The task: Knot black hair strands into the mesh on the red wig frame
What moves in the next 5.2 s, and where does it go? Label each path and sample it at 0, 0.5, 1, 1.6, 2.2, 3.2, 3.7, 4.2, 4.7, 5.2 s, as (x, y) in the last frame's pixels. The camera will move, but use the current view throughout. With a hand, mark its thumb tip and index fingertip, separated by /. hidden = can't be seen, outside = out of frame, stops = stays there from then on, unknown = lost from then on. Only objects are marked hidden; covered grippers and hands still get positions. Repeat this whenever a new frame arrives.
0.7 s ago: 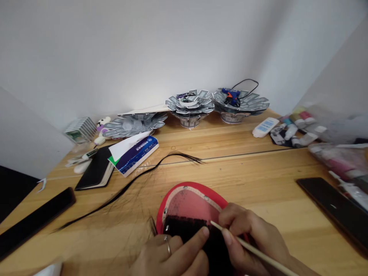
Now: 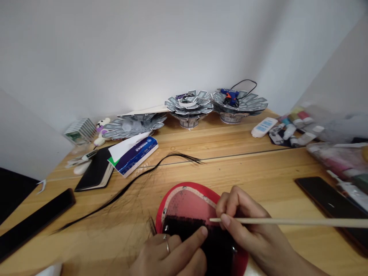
wooden chopstick: (282, 222) (279, 232) (279, 224) (282, 208) (277, 201) (264, 194) (264, 194) (264, 193) (256, 192) (270, 199)
left hand: (194, 251)/(201, 253) (195, 251)/(202, 251) (195, 252)/(201, 253) (195, 250)/(200, 254) (198, 228)/(199, 243) (180, 235)/(187, 242) (175, 240)/(184, 250) (203, 259)/outside (198, 241)/(180, 270) (190, 227)/(179, 253)
right hand: (219, 210)/(231, 225) (220, 218)/(231, 231) (219, 212)/(231, 226) (221, 207)/(230, 217) (220, 204)/(229, 214) (218, 199)/(222, 209) (220, 198)/(223, 207) (220, 198)/(224, 208) (217, 201)/(226, 211) (219, 205)/(228, 214)

